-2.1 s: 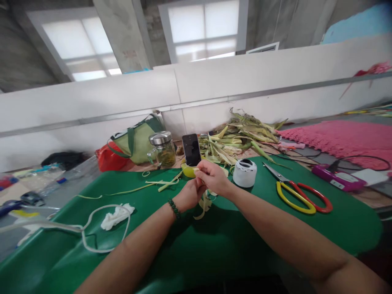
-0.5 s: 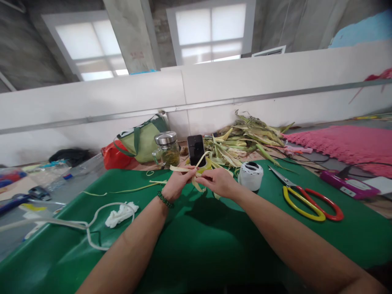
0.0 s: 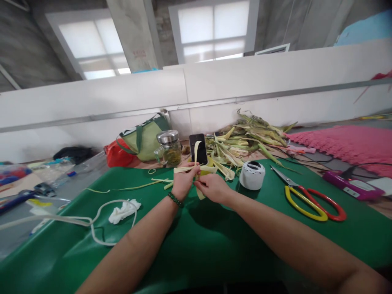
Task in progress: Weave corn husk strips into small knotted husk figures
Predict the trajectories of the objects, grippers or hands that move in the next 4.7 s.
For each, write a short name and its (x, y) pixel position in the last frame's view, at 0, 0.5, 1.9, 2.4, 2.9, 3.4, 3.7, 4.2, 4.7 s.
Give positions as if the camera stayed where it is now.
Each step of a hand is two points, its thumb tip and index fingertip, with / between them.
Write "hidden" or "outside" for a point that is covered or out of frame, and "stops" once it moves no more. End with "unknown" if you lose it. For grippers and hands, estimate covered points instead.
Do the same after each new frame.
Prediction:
pale woven corn husk strips: (197, 171) (196, 169) (202, 181) (204, 181) (202, 173) (203, 172) (204, 175) (200, 168) (207, 173)
right hand: (195, 183)/(201, 191) (196, 183)/(203, 191) (198, 175)/(205, 185) (199, 175)/(208, 187) unknown

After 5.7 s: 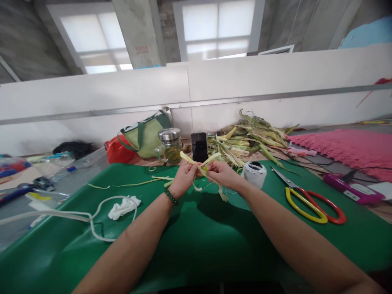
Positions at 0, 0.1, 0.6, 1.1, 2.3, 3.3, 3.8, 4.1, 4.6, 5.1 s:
pale woven corn husk strips: (200, 166) (201, 166) (203, 171) (203, 174) (202, 171) (200, 180) (205, 174) (201, 176) (206, 173) (203, 175)
left hand: (203, 163)/(205, 167) (203, 163)/(204, 168) (204, 172)/(201, 178) (210, 174)/(205, 178) (206, 171)/(201, 177) (207, 182)/(203, 186) (211, 178)/(207, 183) unknown
right hand: (206, 173)/(207, 174) (206, 172)/(205, 173) (207, 175)/(214, 182) (209, 173)/(215, 178) (207, 174)/(212, 180) (200, 182)/(204, 188) (204, 171)/(211, 179) (200, 176)/(206, 185) (207, 164)/(212, 173) (203, 172)/(203, 177)

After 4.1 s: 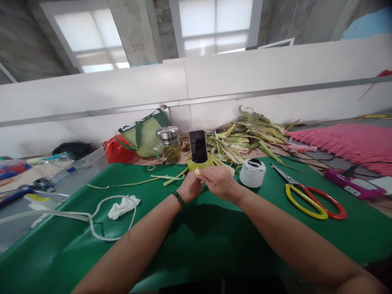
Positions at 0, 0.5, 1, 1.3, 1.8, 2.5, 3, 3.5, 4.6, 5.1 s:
pale woven corn husk strips: (200, 175) (205, 172) (201, 174) (201, 171) (203, 174) (199, 166) (198, 169) (199, 169) (196, 172) (198, 178)
right hand: (199, 175)/(204, 184) (205, 163)/(210, 172) (202, 170)/(202, 175) (204, 170)/(213, 177) (209, 169)/(222, 174) (201, 175)/(206, 175) (204, 174)/(206, 180) (206, 174)/(208, 178) (194, 177)/(197, 175) (194, 179)/(198, 186)

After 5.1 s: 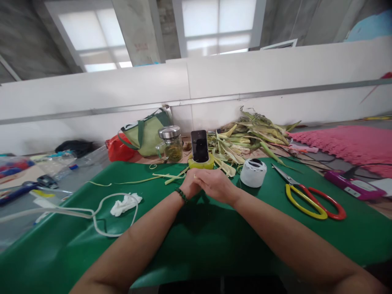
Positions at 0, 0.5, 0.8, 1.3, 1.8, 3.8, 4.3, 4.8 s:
pale woven corn husk strips: (200, 177) (199, 173) (203, 166) (199, 165) (197, 166) (200, 178) (200, 174) (202, 171)
right hand: (196, 178)/(199, 184) (200, 172)/(200, 175) (207, 163)/(218, 173) (207, 168)/(212, 174) (208, 170)/(210, 175) (199, 183)/(197, 187) (200, 173)/(200, 176) (195, 180)/(197, 185)

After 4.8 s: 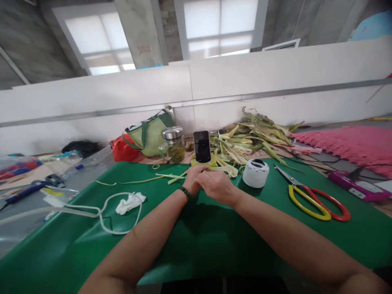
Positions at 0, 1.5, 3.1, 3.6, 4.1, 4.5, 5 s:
pale woven corn husk strips: (205, 171) (205, 169) (200, 164) (200, 163) (200, 168) (201, 171) (201, 173)
left hand: (209, 173)/(210, 173) (210, 169)/(207, 172) (204, 160)/(203, 159) (204, 161)/(201, 159) (206, 168)/(205, 171) (206, 172)/(211, 170) (206, 169)/(208, 168)
right hand: (198, 180)/(199, 185) (208, 172)/(216, 178) (198, 174)/(202, 187) (197, 175)/(204, 188) (200, 171)/(201, 164) (203, 177)/(204, 182) (202, 180)/(200, 183)

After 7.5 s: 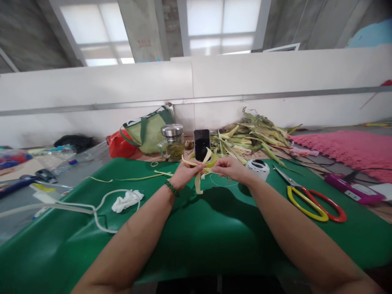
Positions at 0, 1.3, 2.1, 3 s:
right hand: (210, 170)/(216, 174) (220, 152)/(224, 165) (209, 161)/(207, 164) (206, 167)/(212, 179)

